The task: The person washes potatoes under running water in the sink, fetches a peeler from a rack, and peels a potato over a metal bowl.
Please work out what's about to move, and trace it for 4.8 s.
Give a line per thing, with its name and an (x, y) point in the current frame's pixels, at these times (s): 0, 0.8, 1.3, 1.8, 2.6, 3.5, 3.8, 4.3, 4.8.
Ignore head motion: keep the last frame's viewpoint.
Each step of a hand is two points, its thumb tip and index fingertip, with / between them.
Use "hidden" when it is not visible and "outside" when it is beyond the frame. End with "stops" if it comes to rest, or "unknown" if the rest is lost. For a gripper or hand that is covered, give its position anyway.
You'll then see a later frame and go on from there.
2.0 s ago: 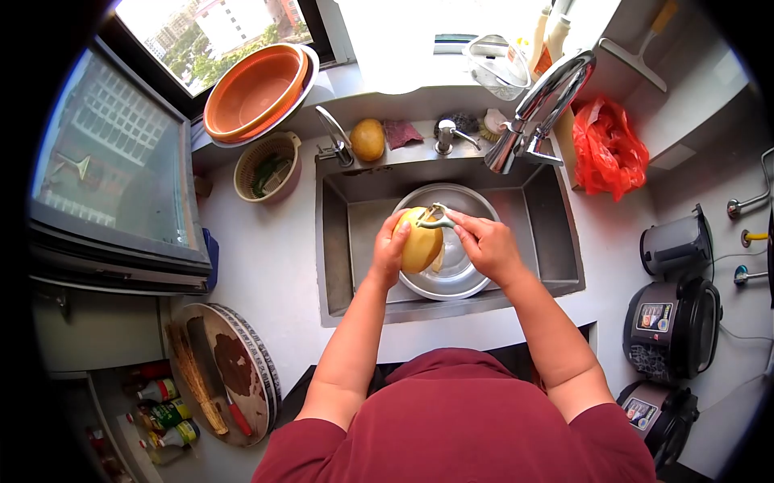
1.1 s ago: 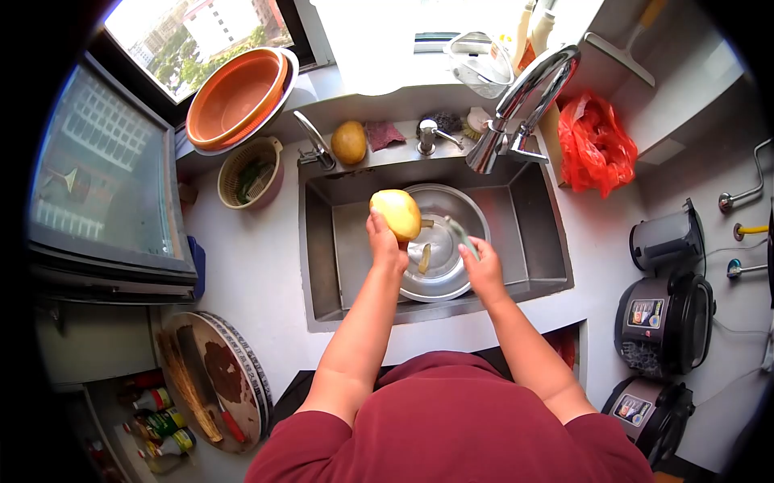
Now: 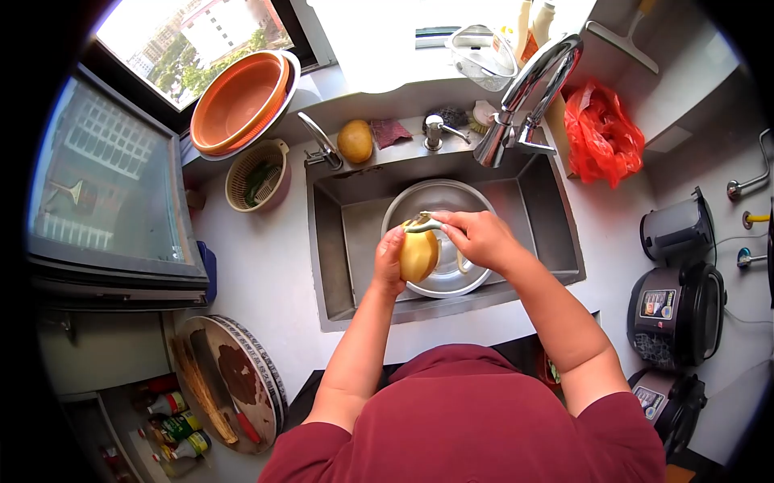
partly peeled potato: (417, 252) (418, 236) (414, 232) (395, 225) (418, 252) (425, 263) (430, 270) (421, 245) (404, 221)
pale green peeler: (427, 225) (444, 241) (446, 223) (463, 253) (427, 222) (434, 239) (446, 249) (442, 248) (433, 248)
left hand: (398, 227)/(415, 224) (386, 228)/(410, 220) (385, 216)/(403, 212) (361, 217)/(390, 212) (397, 234)/(421, 226) (399, 232)/(432, 235) (410, 236)/(440, 246) (397, 218)/(427, 222) (369, 220)/(398, 207)
right hand: (447, 229)/(436, 216) (455, 257)/(452, 242) (461, 235)/(455, 219) (472, 256)/(470, 245) (445, 225)/(437, 214) (454, 247)/(444, 231) (467, 255)/(453, 238) (458, 264)/(454, 243) (447, 265)/(445, 245)

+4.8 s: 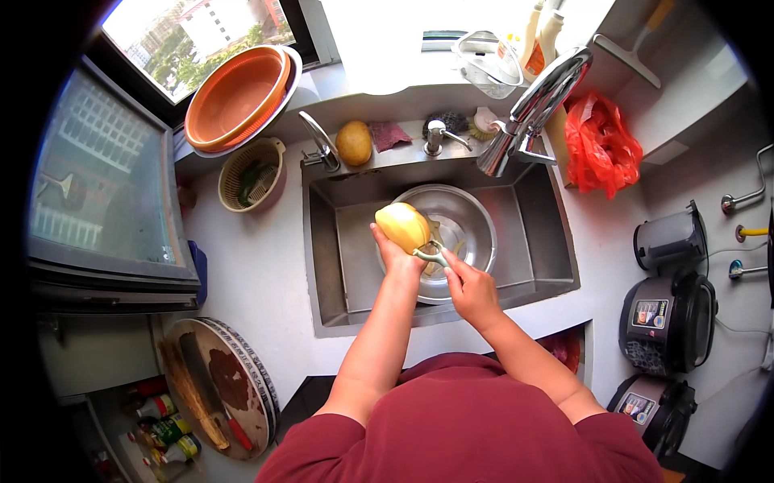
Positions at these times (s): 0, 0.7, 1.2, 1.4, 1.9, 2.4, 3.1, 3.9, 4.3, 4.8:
partly peeled potato: (403, 227) (413, 240) (410, 261) (409, 261) (416, 255) (421, 253) (388, 227) (389, 263) (415, 272) (390, 278)
pale green peeler: (434, 256) (438, 229) (428, 233) (425, 235) (426, 245) (433, 263) (456, 256) (467, 229) (453, 251) (424, 293)
left hand: (368, 226)/(397, 213) (379, 232)/(415, 221) (392, 251)/(406, 235) (393, 254)/(404, 231) (396, 240)/(404, 228) (394, 238)/(422, 234) (356, 222)/(391, 212) (367, 251)/(396, 243) (384, 261)/(422, 248) (356, 267)/(394, 253)
right hand: (448, 274)/(446, 254) (428, 249)/(439, 230) (449, 237)/(439, 223) (446, 241)/(435, 226) (442, 263)/(438, 243) (450, 281)/(444, 257) (468, 268)/(468, 246) (468, 243)/(470, 227) (476, 261)/(454, 247) (488, 286)/(488, 262)

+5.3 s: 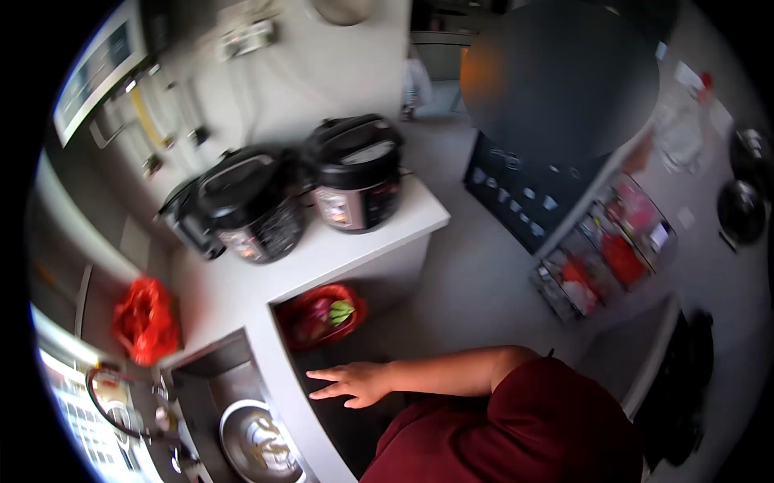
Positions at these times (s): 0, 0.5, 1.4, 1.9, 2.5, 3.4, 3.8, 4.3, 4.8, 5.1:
partly peeled potato: hidden hidden hidden hidden (531, 182) (561, 230) (559, 258) (519, 440) outside outside
pale green peeler: hidden hidden hidden hidden (534, 193) hidden hidden (502, 417) (317, 448) (241, 467)
left hand: outside (360, 320)/(365, 301) (472, 164)/(470, 159) unknown
right hand: (361, 395)/(328, 386) (528, 267)/(525, 267) (638, 161)/(640, 164) unknown

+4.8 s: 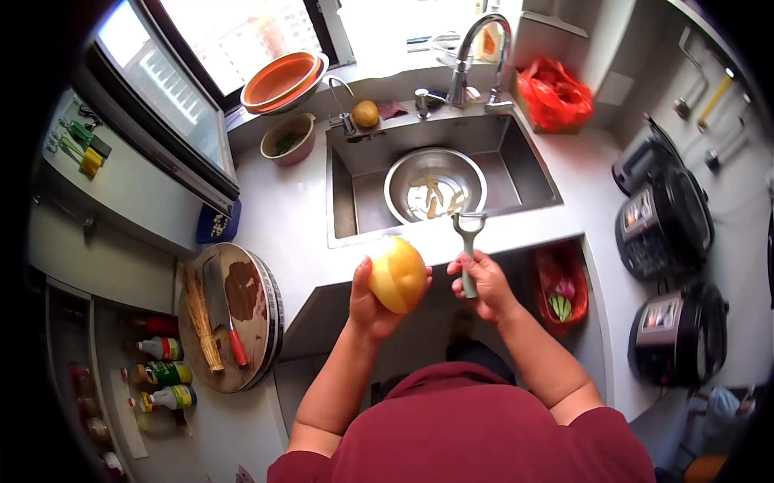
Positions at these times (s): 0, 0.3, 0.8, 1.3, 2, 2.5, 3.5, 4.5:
partly peeled potato: (397, 274) (409, 202) (388, 148) (414, 166) (405, 165) (400, 155) (408, 170) (399, 154)
pale green peeler: (468, 251) (451, 161) (399, 125) (416, 142) (441, 158) (438, 146) (422, 159) (413, 133)
left hand: (362, 256)/(404, 244) (382, 188)/(412, 184) (376, 137)/(386, 135) (396, 151)/(409, 153) (383, 161)/(401, 160) (385, 145)/(397, 149) (384, 160)/(403, 160) (393, 145)/(393, 147)
right hand: (463, 253)/(457, 261) (466, 173)/(457, 161) (418, 133)/(410, 123) (428, 152)/(424, 142) (445, 164)/(446, 157) (434, 156)/(442, 150) (437, 166)/(431, 155) (427, 134)/(421, 127)

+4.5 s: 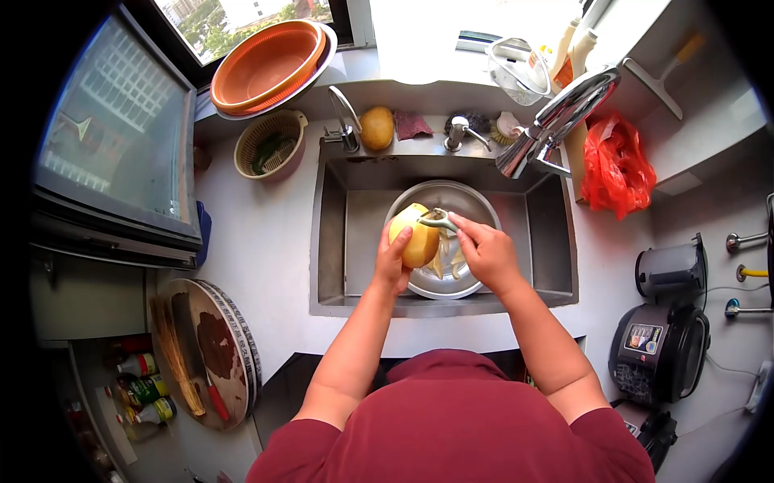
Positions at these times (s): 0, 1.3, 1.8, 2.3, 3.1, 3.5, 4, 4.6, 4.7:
partly peeled potato: (414, 235) (431, 222) (406, 214) (422, 234) (423, 239) (440, 243) (437, 235) (427, 216) (433, 221)
pale green peeler: (441, 222) (459, 227) (476, 247) (463, 223) (441, 224) (459, 243) (458, 248) (470, 215) (464, 210)
left hand: (409, 227)/(406, 215) (419, 211)/(416, 203) (383, 205)/(399, 198) (419, 228)/(404, 217) (414, 221)/(411, 212) (427, 222)/(433, 219) (414, 217)/(429, 216) (403, 203)/(422, 200) (410, 207)/(429, 203)
right hand: (460, 231)/(454, 213) (473, 248)/(470, 225) (480, 261)/(485, 248) (454, 242)/(464, 224) (460, 239)/(453, 219) (474, 263)/(471, 239) (470, 275)/(467, 251) (460, 234)/(471, 214) (454, 230)/(465, 208)

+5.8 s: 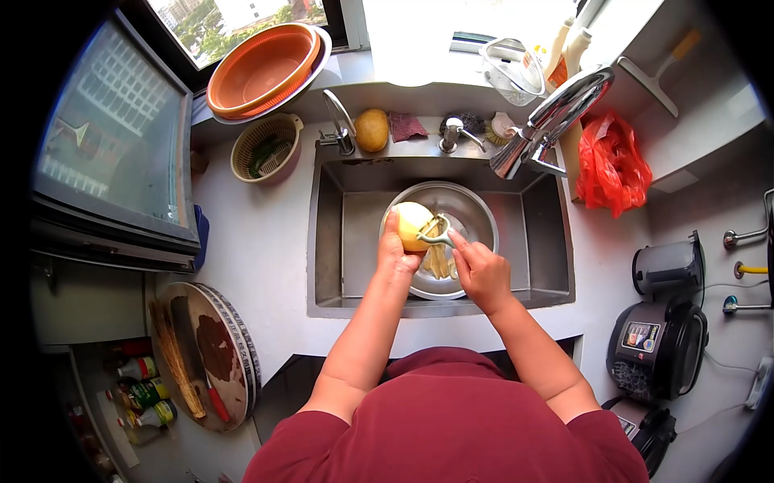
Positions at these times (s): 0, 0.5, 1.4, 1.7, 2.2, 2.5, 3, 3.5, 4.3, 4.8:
partly peeled potato: (411, 226) (396, 207) (418, 227) (411, 218) (411, 214) (406, 202) (414, 218) (425, 231) (417, 226) (407, 203)
pale green peeler: (440, 237) (463, 249) (438, 218) (433, 236) (439, 257) (467, 231) (456, 206) (453, 222) (433, 229) (470, 230)
left hand: (387, 205)/(404, 209) (363, 195)/(393, 191) (397, 206)/(416, 201) (385, 200)/(410, 200) (383, 204)/(408, 200) (378, 193)/(403, 186) (383, 205)/(413, 199) (397, 221)/(436, 215) (401, 214)/(420, 208) (382, 194)/(411, 188)
right hand: (455, 255)/(451, 235) (471, 260)/(471, 248) (454, 235)/(451, 212) (450, 258)/(446, 234) (453, 273)/(453, 250) (470, 248)/(473, 229) (448, 226)/(454, 206) (442, 242)/(452, 217) (451, 256)/(445, 227) (460, 249)/(472, 221)

